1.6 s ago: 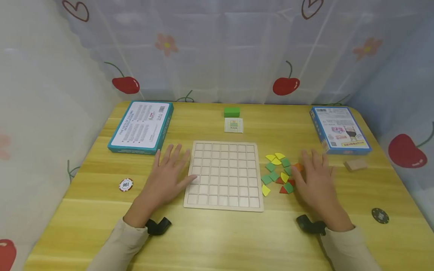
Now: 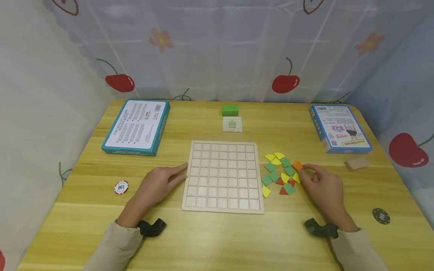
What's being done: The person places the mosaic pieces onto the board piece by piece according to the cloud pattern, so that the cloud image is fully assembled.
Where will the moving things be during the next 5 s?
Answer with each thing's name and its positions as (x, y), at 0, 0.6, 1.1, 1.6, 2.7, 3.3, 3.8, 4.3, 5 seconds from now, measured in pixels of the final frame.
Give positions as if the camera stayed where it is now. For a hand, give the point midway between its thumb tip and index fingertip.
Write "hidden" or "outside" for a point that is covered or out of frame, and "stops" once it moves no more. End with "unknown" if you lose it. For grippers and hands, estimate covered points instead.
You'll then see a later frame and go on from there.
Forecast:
orange square tile: (298, 166) (274, 165) (233, 155) (225, 154) stops
right hand: (303, 169) (279, 169) (238, 156) (229, 154) (231, 153) (261, 166) (300, 174) (300, 179) (300, 179)

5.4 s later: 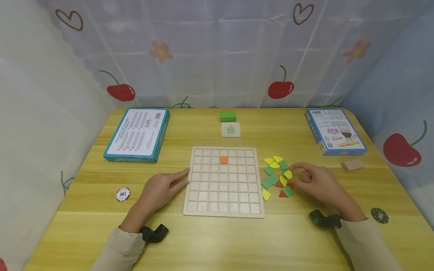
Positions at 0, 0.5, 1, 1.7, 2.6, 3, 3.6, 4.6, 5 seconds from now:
yellow quarter-circle tile: (288, 175) (249, 161) (233, 161) stops
right hand: (290, 176) (252, 163) (235, 163) (234, 161) (255, 153) (278, 162) (285, 180) (281, 181) (280, 185)

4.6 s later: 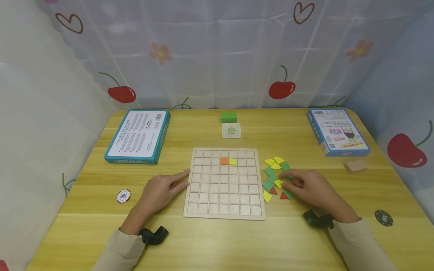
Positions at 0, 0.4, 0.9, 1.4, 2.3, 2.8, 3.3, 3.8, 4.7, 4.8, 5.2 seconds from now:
yellow quarter-circle tile: (279, 184) (279, 183) (279, 181) (262, 179) (244, 170) stops
right hand: (282, 183) (281, 186) (280, 185) (263, 180) (246, 171) (248, 172) (264, 189) (269, 200) (271, 200) (271, 200) (267, 200)

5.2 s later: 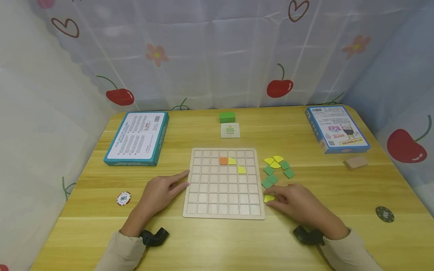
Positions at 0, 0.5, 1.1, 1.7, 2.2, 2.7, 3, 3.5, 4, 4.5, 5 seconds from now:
yellow quarter-circle tile: (269, 199) (260, 187) (242, 179) stops
yellow quarter-circle tile: (277, 159) (277, 159) (277, 159) (277, 159) (277, 159) (277, 159) (278, 159) (277, 158) (277, 156) (245, 152) (215, 159)
right hand: (267, 199) (258, 188) (242, 181) (242, 179) (250, 176) (278, 158) (285, 159) (281, 159) (279, 158) (247, 155) (220, 162)

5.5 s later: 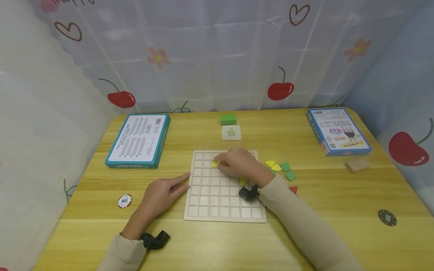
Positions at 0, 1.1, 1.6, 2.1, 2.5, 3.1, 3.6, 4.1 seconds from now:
yellow quarter-circle tile: (270, 163) hidden (269, 163) (268, 162) (266, 162) (257, 159) (223, 168) (207, 170)
right hand: (218, 163) (256, 158) (275, 164) (272, 165) (271, 164) (261, 162) (228, 171) (215, 172)

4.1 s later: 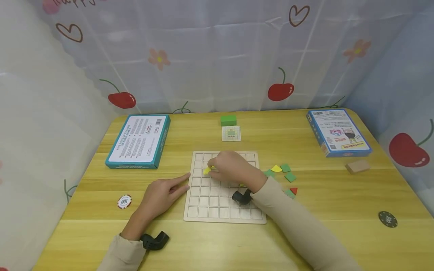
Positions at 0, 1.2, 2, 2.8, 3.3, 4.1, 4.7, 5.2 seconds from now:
yellow quarter-circle tile: (276, 169) (276, 169) (275, 169) (275, 167) (261, 168) (230, 175) (207, 182) (205, 181)
right hand: (215, 173) (217, 169) (278, 170) (278, 168) (264, 170) (233, 179) (212, 186) (208, 183)

